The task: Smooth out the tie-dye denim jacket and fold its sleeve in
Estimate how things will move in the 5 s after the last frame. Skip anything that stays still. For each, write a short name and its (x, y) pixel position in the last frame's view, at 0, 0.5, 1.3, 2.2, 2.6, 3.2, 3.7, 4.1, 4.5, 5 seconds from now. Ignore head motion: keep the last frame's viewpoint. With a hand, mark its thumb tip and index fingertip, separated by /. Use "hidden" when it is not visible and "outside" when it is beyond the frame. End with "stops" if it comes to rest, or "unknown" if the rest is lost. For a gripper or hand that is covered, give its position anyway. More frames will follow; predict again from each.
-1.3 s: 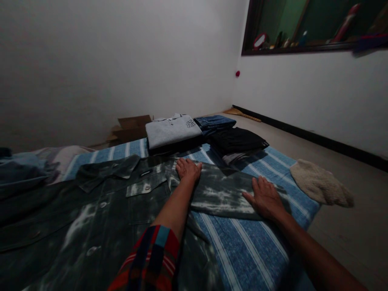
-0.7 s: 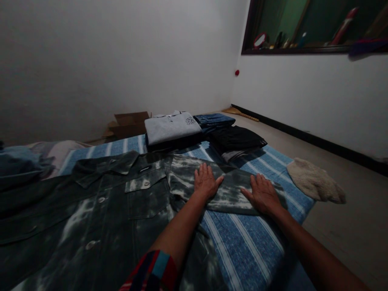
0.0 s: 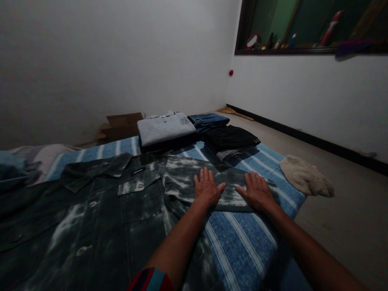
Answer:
green tie-dye denim jacket: (122, 216) (124, 220) hidden (126, 224) (126, 221) (124, 220) (124, 219) stops

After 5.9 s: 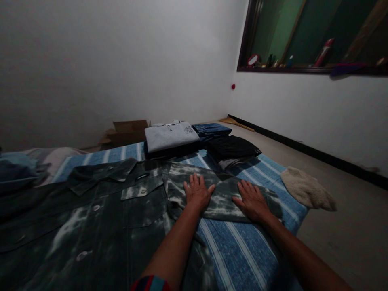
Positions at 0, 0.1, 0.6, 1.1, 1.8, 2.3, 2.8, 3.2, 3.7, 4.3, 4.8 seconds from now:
green tie-dye denim jacket: (124, 223) (124, 223) (124, 223) (124, 225) (123, 225) (124, 224) (124, 223) (123, 223) (125, 222) (125, 220) (142, 200)

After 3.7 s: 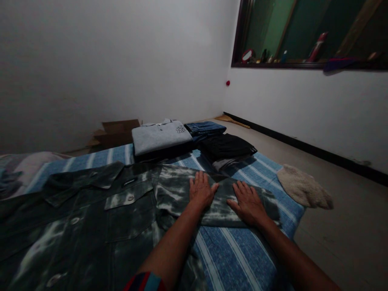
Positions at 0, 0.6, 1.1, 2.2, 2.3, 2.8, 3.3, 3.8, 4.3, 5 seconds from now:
green tie-dye denim jacket: (109, 236) (107, 234) (127, 211) (125, 213) (125, 214) (122, 217) (123, 218) (121, 221) stops
left hand: (217, 183)/(205, 174) (229, 186)/(224, 179) (240, 188)/(237, 182) (258, 201)/(263, 188) (259, 203)/(264, 190) (261, 203)/(266, 190) (268, 202)/(268, 192) (272, 206)/(270, 193) stops
right hand: (228, 201)/(233, 185) (229, 200)/(232, 184) (238, 201)/(238, 187) (272, 193)/(265, 188) (272, 193)/(265, 189) (272, 193)/(266, 189) (271, 192)/(266, 189) (270, 191)/(266, 189) (272, 190)/(266, 189) (267, 188)/(265, 190)

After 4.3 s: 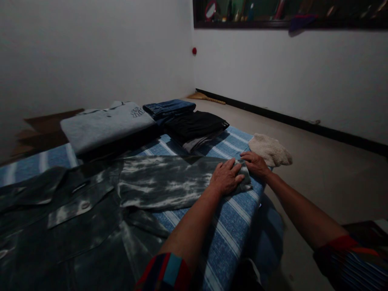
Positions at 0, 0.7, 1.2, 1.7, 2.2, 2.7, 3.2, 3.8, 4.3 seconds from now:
green tie-dye denim jacket: (72, 239) (70, 240) (71, 241) (71, 240) (72, 238) (73, 240) (69, 243) (68, 247) (67, 249)
right hand: (244, 162)/(239, 162) (240, 161)/(239, 163) (239, 161)/(240, 163) (238, 159)/(240, 163) (237, 158)/(239, 161) (239, 158)/(239, 159) (241, 159)/(242, 162) stops

